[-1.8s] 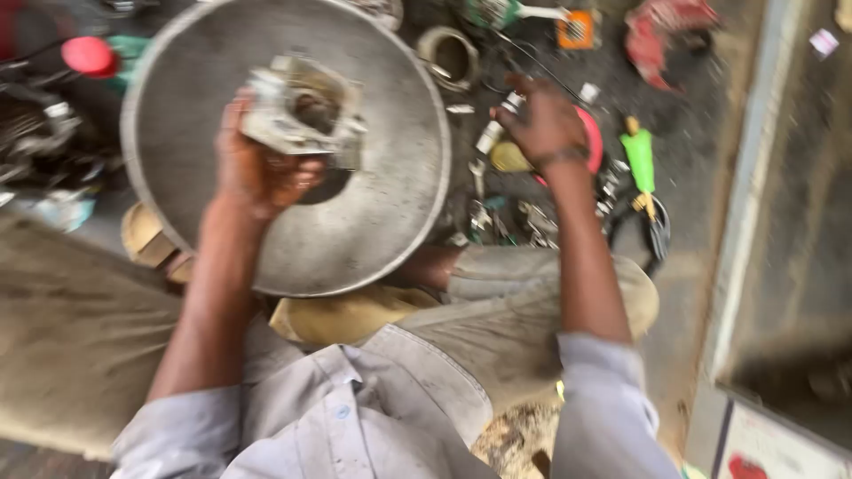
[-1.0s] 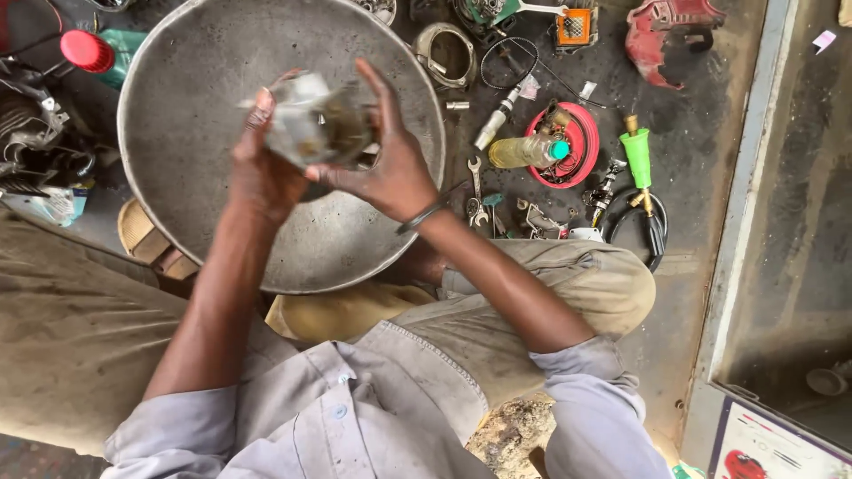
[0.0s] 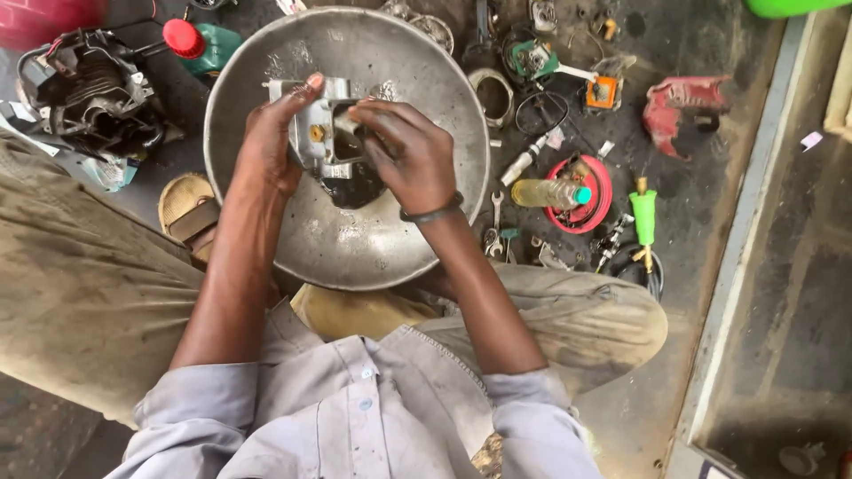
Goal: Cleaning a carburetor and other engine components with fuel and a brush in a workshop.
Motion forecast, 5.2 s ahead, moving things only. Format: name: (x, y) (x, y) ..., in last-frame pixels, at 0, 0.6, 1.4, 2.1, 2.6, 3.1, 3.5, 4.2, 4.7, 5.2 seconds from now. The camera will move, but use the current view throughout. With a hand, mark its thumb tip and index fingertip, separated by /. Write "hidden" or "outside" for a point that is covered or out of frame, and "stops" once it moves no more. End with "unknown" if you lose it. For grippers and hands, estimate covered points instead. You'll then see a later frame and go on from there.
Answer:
silver metal engine housing: (319, 129) (318, 121) (334, 137) (323, 111) (332, 106) (334, 116) (345, 123) (350, 126) (340, 114) (341, 115)
small flat paintbrush: (349, 125) (372, 133) (377, 153) (386, 125) (389, 140) (400, 139) (414, 117) (386, 127) (371, 138) (395, 141)
left hand: (315, 84)/(323, 91) (319, 91)/(314, 77) (346, 108)/(333, 84) (312, 88)/(330, 64) (330, 113)/(331, 54) (337, 114)/(325, 67) (310, 94)/(345, 106) (325, 91)/(350, 91) (318, 78)/(338, 77) (335, 90)/(321, 83)
right hand: (361, 138)/(352, 111) (366, 139)/(374, 125) (367, 158)/(365, 143) (372, 153)/(366, 131) (378, 153)/(373, 136) (398, 137)/(406, 131) (401, 121)/(409, 101) (377, 124)/(387, 111) (358, 134)/(364, 118) (386, 132)/(388, 116)

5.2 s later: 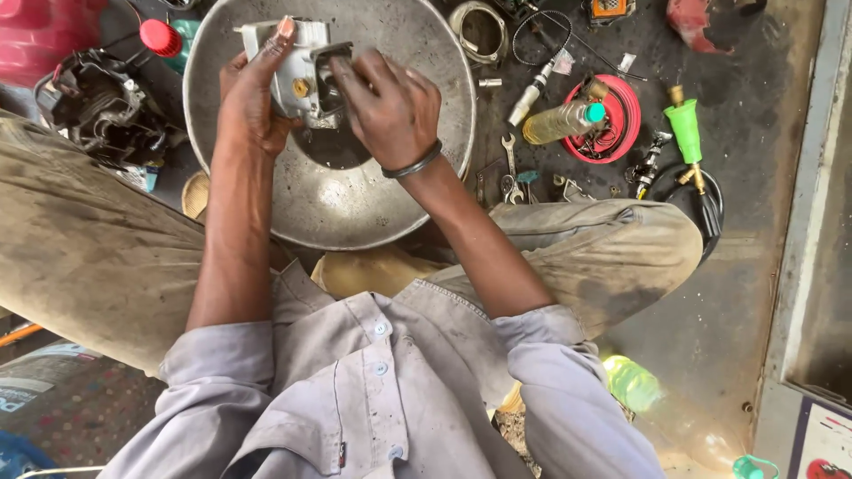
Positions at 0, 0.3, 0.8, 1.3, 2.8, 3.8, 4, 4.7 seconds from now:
silver metal engine housing: (304, 76) (319, 75) (314, 73) (282, 45) (255, 38) (306, 66) (319, 68) (290, 47)
small flat paintbrush: (333, 77) (361, 72) (346, 79) (398, 135) (370, 136) stops
clear plastic fuel bottle with teal cap: (562, 122) (562, 122) (562, 122) (562, 122) (411, 14) (464, 41) (472, 38) (438, 51)
left hand: (287, 48)/(277, 46) (310, 52)/(302, 34) (295, 45)/(291, 28) (285, 16)/outside (248, 16)/(257, 2) (249, 48)/(311, 56) (267, 41)/(314, 54) (280, 39)/(222, 9)
right hand: (343, 80)/(338, 60) (357, 80)/(362, 80) (351, 92)/(341, 70) (413, 99)/(433, 81) (368, 27)/outside (386, 39)/(422, 9) (399, 38)/(443, 2) (410, 47)/(439, 27)

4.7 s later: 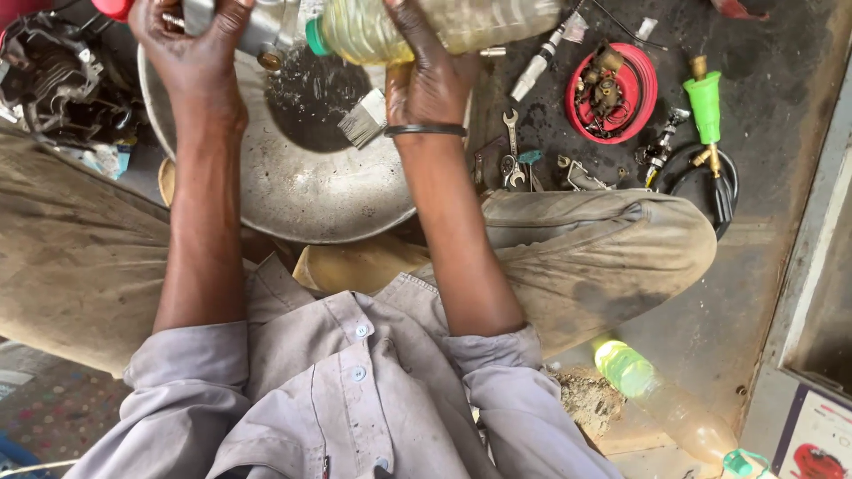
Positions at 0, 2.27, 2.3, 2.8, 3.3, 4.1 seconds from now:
silver metal engine housing: (250, 24) (726, 191) (722, 190) (642, 146) (646, 119) (646, 119)
clear plastic fuel bottle with teal cap: (433, 24) (528, 168) stops
right hand: (400, 17)/outside (693, 197)/(738, 210) (690, 195)/(734, 211) (617, 155)/(670, 156) (530, 83)/(531, 50) outside

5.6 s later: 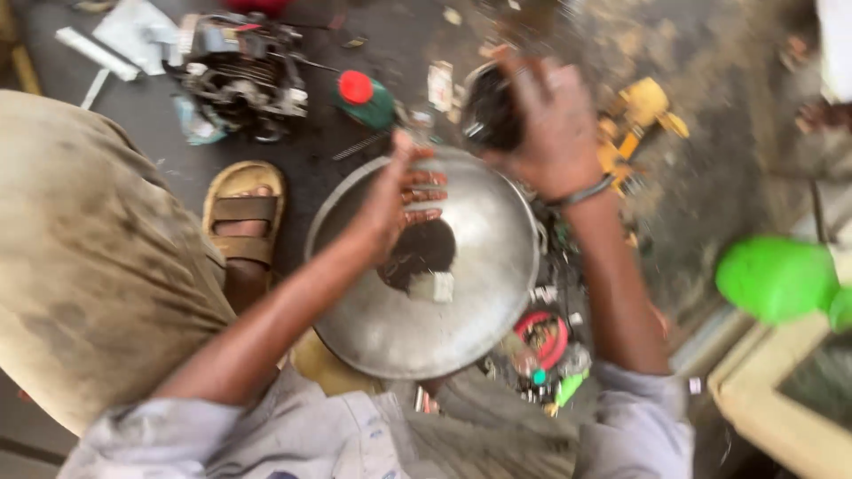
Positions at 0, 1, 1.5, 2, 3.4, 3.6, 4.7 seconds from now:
small flat paintbrush: (433, 286) (433, 286) (427, 303) (494, 307) (451, 273) (451, 285) (466, 279)
black greasy rectangular engine cover: (495, 106) (400, 184) (422, 211) (415, 244) (410, 267) (408, 272) (407, 260)
left hand: (399, 140)/(434, 154) (414, 184)/(423, 173) (433, 204)/(451, 213) (437, 233)/(442, 264) (442, 246)/(444, 274) (449, 251)/(449, 279) (432, 247)/(431, 270)
right hand: (485, 161)/(504, 48) (403, 225)/(408, 224) (415, 314)/(451, 278) (477, 315)/(503, 289) (456, 276)/(462, 265) (461, 284)/(464, 274) (467, 296)/(466, 283)

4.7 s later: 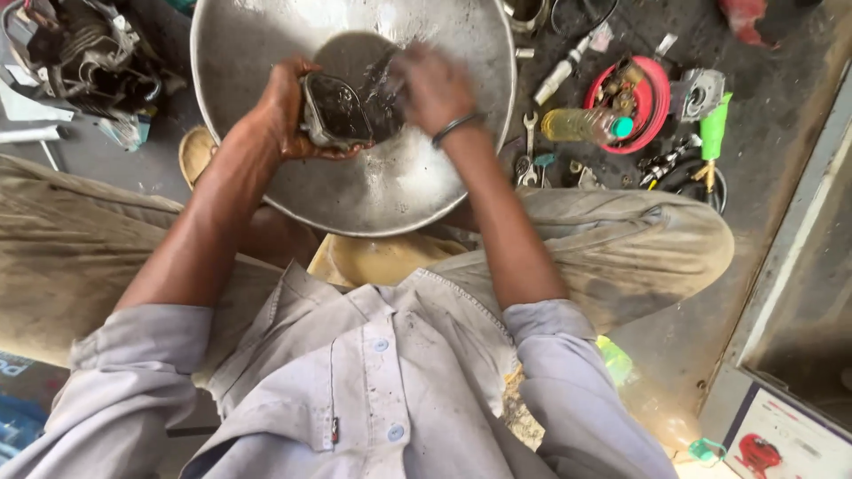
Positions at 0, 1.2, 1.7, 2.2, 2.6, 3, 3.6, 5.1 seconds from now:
small flat paintbrush: (389, 77) (334, 84) (347, 81) (359, 94) (348, 96) (387, 61) (357, 86) (340, 35)
black greasy rectangular engine cover: (337, 110) (335, 105) (338, 105) (343, 125) (345, 126) (333, 110) (344, 114) (321, 68)
left hand: (317, 68)/(356, 98) (316, 48)/(348, 64) (329, 59)/(371, 89) (329, 68)/(365, 95) (328, 58)/(365, 97) (322, 61)/(357, 81) (328, 62)/(361, 89) (316, 5)/outside
right hand: (411, 96)/(397, 83) (337, 93)/(330, 69) (347, 78)/(339, 65) (364, 95)/(355, 82) (367, 98)/(347, 85) (389, 63)/(379, 48) (363, 89)/(352, 77) (357, 47)/(352, 25)

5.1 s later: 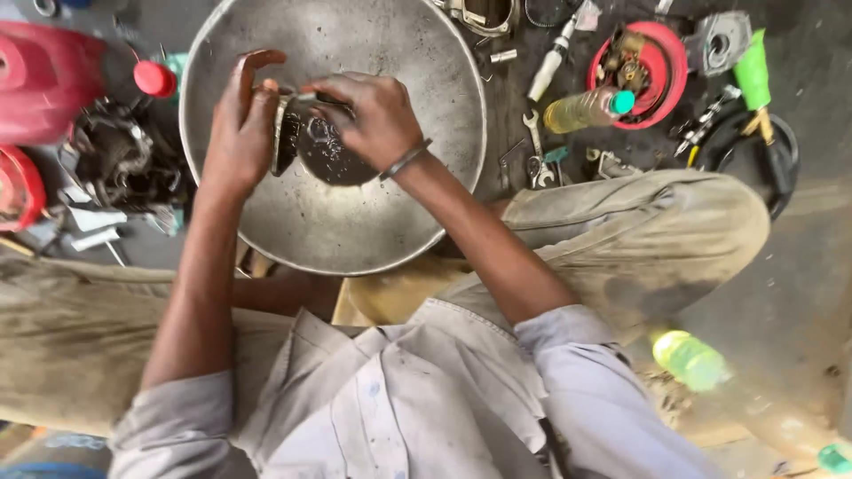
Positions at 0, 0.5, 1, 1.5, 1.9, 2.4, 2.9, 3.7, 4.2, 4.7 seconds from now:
small flat paintbrush: (306, 97) (296, 91) (315, 106) (308, 92) (311, 77) (310, 103) (312, 93) (287, 136) (285, 128) (294, 117)
black greasy rectangular engine cover: (284, 133) (280, 125) (278, 128) (287, 124) (278, 112) (289, 119) (288, 122) (276, 118) (279, 122) (283, 114)
left hand: (265, 81)/(278, 60) (252, 69)/(265, 60) (253, 76)/(287, 90) (267, 67)/(279, 105) (255, 61)/(278, 59) (272, 74)/(286, 69) (250, 82)/(289, 85) (254, 78)/(269, 71) (264, 74)/(285, 85) (251, 67)/(284, 71)
right hand: (317, 106)/(308, 87) (299, 103)/(294, 74) (307, 111)/(294, 92) (302, 103)/(294, 79) (313, 88)/(309, 70) (308, 116)/(304, 92) (323, 102)/(317, 81) (307, 137)/(296, 118) (291, 129)/(288, 110) (307, 127)/(308, 111)

